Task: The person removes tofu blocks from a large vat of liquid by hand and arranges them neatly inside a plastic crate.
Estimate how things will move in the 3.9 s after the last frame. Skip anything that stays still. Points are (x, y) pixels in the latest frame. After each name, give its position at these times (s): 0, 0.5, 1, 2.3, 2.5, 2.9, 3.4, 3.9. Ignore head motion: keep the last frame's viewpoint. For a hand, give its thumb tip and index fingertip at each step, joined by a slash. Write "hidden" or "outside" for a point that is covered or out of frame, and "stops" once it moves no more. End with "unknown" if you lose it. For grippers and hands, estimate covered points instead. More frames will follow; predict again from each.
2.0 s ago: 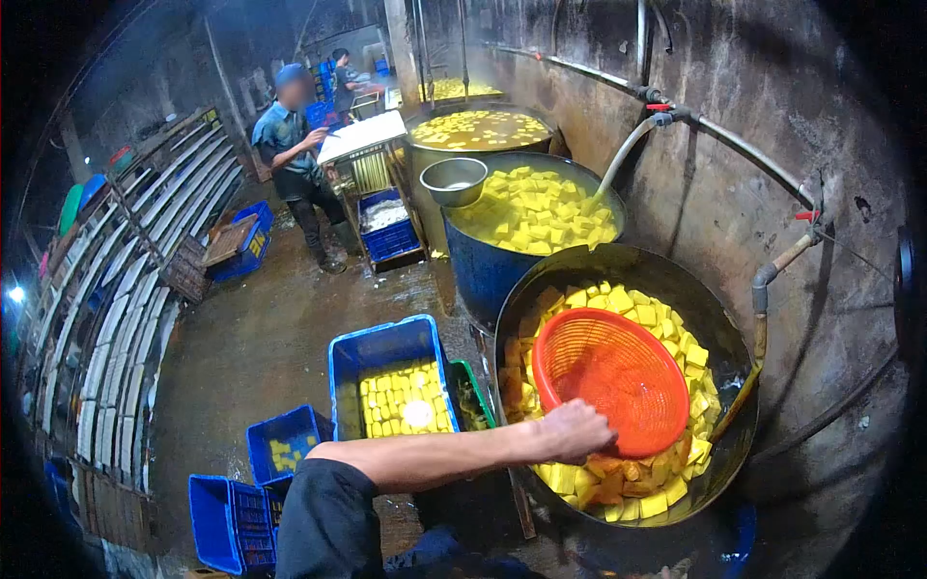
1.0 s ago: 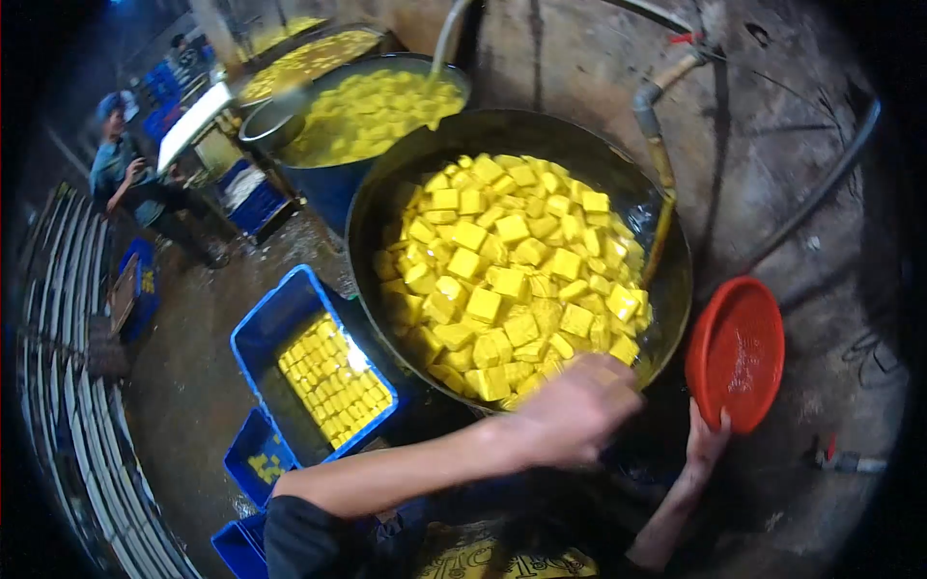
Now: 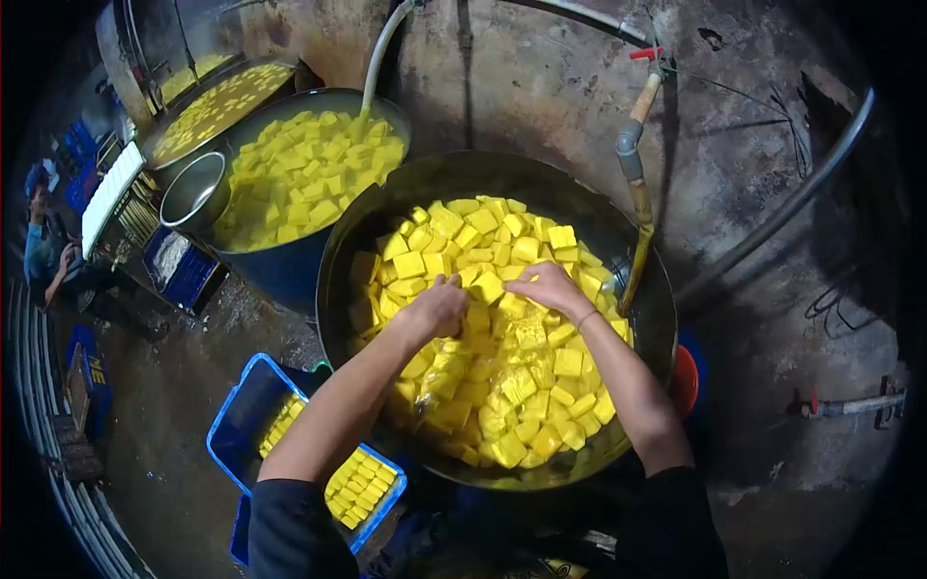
stack of yellow tofu blocks: (487, 287) (475, 274) (459, 264) (309, 482) (338, 479) (374, 478) hidden hidden
left hand: (459, 330)/(459, 316) (464, 279)/(466, 268) (440, 255)/(455, 242) (280, 479)/(307, 457) (312, 478)/(337, 470) (364, 476)/(377, 476) (410, 348)/(406, 329) (463, 301)/(460, 287)
right hand: (508, 303)/(516, 291) (499, 281)/(501, 266) (452, 253)/(460, 225) (296, 493)/(298, 478) (330, 485)/(344, 477) (353, 485)/(363, 467) (514, 348)/(508, 323) (508, 265)/(506, 251)

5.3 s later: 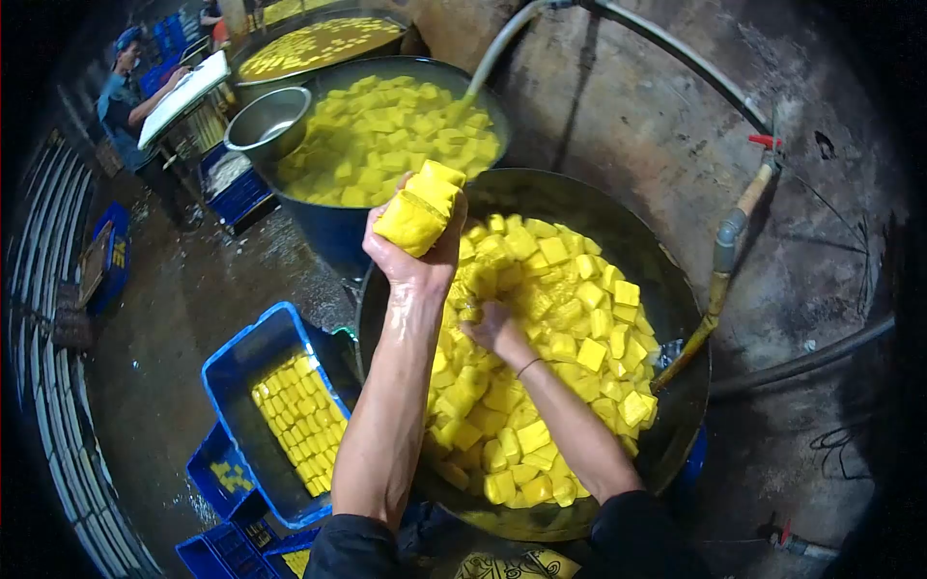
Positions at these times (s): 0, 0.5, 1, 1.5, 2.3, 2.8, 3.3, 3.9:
stack of yellow tofu blocks: (420, 208) (288, 400) (281, 465) (326, 469) hidden hidden hidden hidden
stack of yellow tofu blocks: hidden hidden hidden hidden hidden (561, 343) (529, 321) (545, 294)
left hand: (381, 204)/(410, 176) (281, 385)/(294, 363) (253, 460)/(279, 450) (316, 470)/(323, 476) (469, 392)/(491, 374) (537, 363)/(533, 348) (525, 348)/(536, 330) (520, 286)/(543, 279)
right hand: (466, 322)/(485, 308) (283, 452)/(274, 411) (264, 464)/(273, 463) (321, 466)/(324, 463) (543, 384)/(537, 368) (574, 341)/(567, 334) (543, 315)/(534, 296) (535, 292)/(546, 269)

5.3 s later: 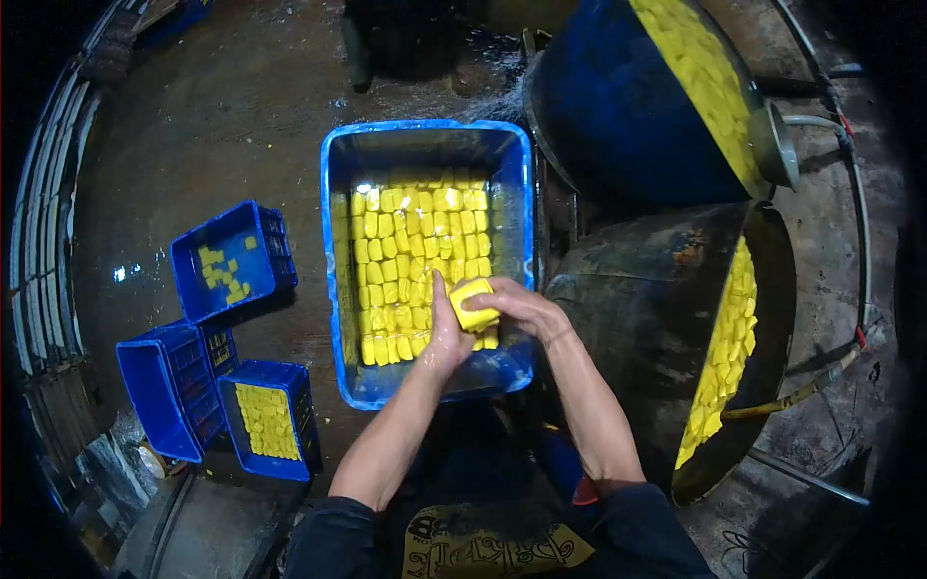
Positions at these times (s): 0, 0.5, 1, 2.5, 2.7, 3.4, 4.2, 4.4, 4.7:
stack of yellow tofu blocks: (472, 304) (457, 322) hidden hidden hidden hidden hidden hidden hidden
stack of yellow tofu blocks: hidden hidden hidden (748, 322) (751, 315) (720, 258) (377, 318) (397, 336) hidden
left hand: (433, 275)/(474, 275) (440, 306)/(437, 315) (747, 341)/(764, 333) (742, 296)/(743, 297) (745, 293)/(749, 292) (721, 238)/(726, 213) (348, 310)/(365, 305) (384, 308)/(383, 304) (453, 283)/(438, 266)
right hand: (467, 304)/(460, 299) (457, 307)/(468, 301) (735, 386)/(744, 369) (764, 325)/(764, 318) (768, 314)/(766, 303) (760, 340)/(757, 310) (377, 311)/(391, 303) (390, 322)/(399, 309) (568, 368)/(569, 336)

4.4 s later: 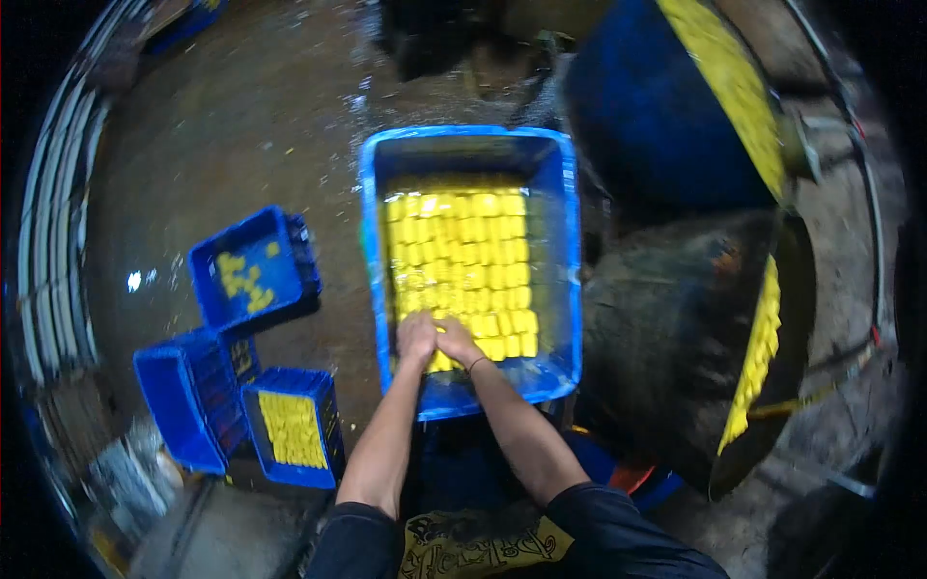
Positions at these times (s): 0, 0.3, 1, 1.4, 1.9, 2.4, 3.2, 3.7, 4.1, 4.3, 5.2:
stack of yellow tofu blocks: hidden hidden hidden (753, 301) (780, 312) (818, 276) (636, 355) (486, 289) (486, 303) hidden hidden
left hand: (425, 317)/(422, 313) (501, 291)/(485, 275) (725, 321)/(730, 306) (738, 311)/(746, 297) (777, 289)/(777, 289) (817, 257)/(826, 252) (618, 305)/(651, 294) (471, 265)/(473, 270) (474, 289)/(475, 313) (527, 253)/(511, 246) (751, 338)/(751, 328)
right hand: (431, 331)/(438, 317) (632, 376)/(632, 345) (748, 368)/(749, 356) (762, 318)/(762, 308) (789, 322)/(790, 310) (772, 288)/(768, 278) (639, 390)/(663, 298) (480, 286)/(503, 276) (494, 314)/(509, 287) (636, 343)/(647, 307) (777, 318)/(772, 323)

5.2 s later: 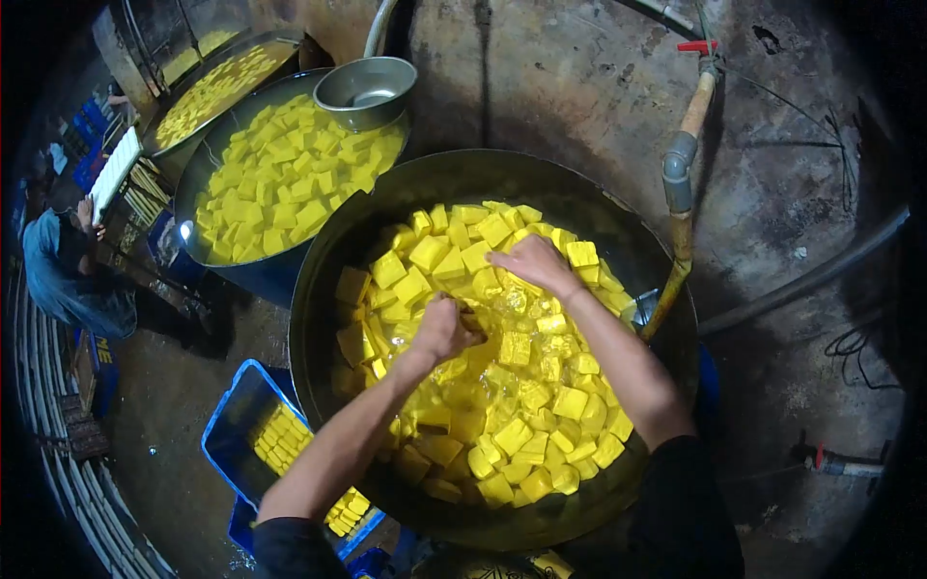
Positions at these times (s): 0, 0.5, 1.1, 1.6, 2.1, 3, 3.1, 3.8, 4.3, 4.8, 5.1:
stack of yellow tofu blocks: hidden (470, 271) (430, 276) (235, 381) (276, 505) (318, 502) (329, 503) hidden hidden hidden hidden
left hand: (478, 335)/(470, 325) (458, 287)/(456, 270) (387, 274)/(407, 250) (210, 380)/(203, 361) (259, 486)/(262, 468) (313, 509)/(299, 500) (315, 505)/(297, 494) (457, 400)/(468, 383) (463, 355)/(460, 336) (458, 299)/(465, 286) (451, 280)/(469, 272)
right hand: (491, 276)/(513, 272) (492, 273)/(493, 253) (430, 242)/(438, 261) (341, 359)/(330, 324) (274, 515)/(250, 487) (304, 494)/(313, 486) (315, 497)/(320, 488) (509, 403)/(510, 375) (487, 301)/(490, 294) (503, 297)/(499, 280) (472, 292)/(474, 270)

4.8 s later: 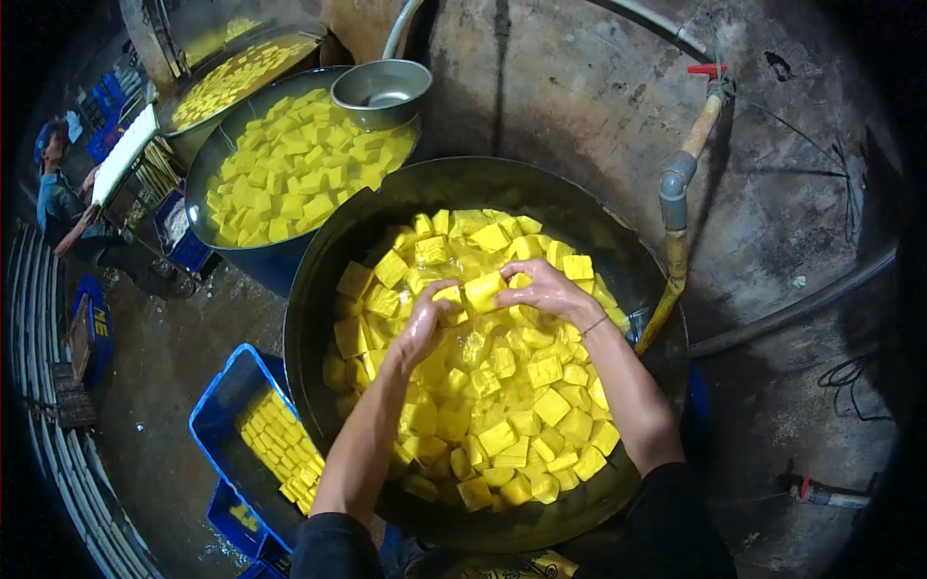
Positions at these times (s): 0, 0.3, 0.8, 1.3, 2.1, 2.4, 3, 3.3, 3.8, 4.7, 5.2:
stack of yellow tofu blocks: (472, 294) (477, 296) (299, 273) (245, 434) (310, 449) hidden hidden hidden hidden hidden hidden
stack of yellow tofu blocks: hidden hidden hidden hidden hidden hidden hidden hidden (445, 260) (341, 252) (239, 390)
left hand: (453, 300)/(461, 289) (447, 282)/(466, 276) (265, 278)/(283, 244) (239, 416)/(245, 395) (291, 443)/(305, 444) (287, 426)/(287, 423) (430, 350)/(439, 338) (446, 320)/(447, 314) (442, 275)/(441, 266) (308, 256)/(324, 233) (219, 394)/(224, 373)
right hand: (497, 301)/(494, 285) (466, 294)/(470, 273) (424, 292)/(411, 269) (239, 477)/(225, 434) (300, 455)/(313, 433) (252, 456)/(251, 432) (492, 378)/(495, 361) (498, 288)/(502, 282) (469, 256)/(475, 242) (402, 266)/(394, 257) (251, 416)/(249, 382)

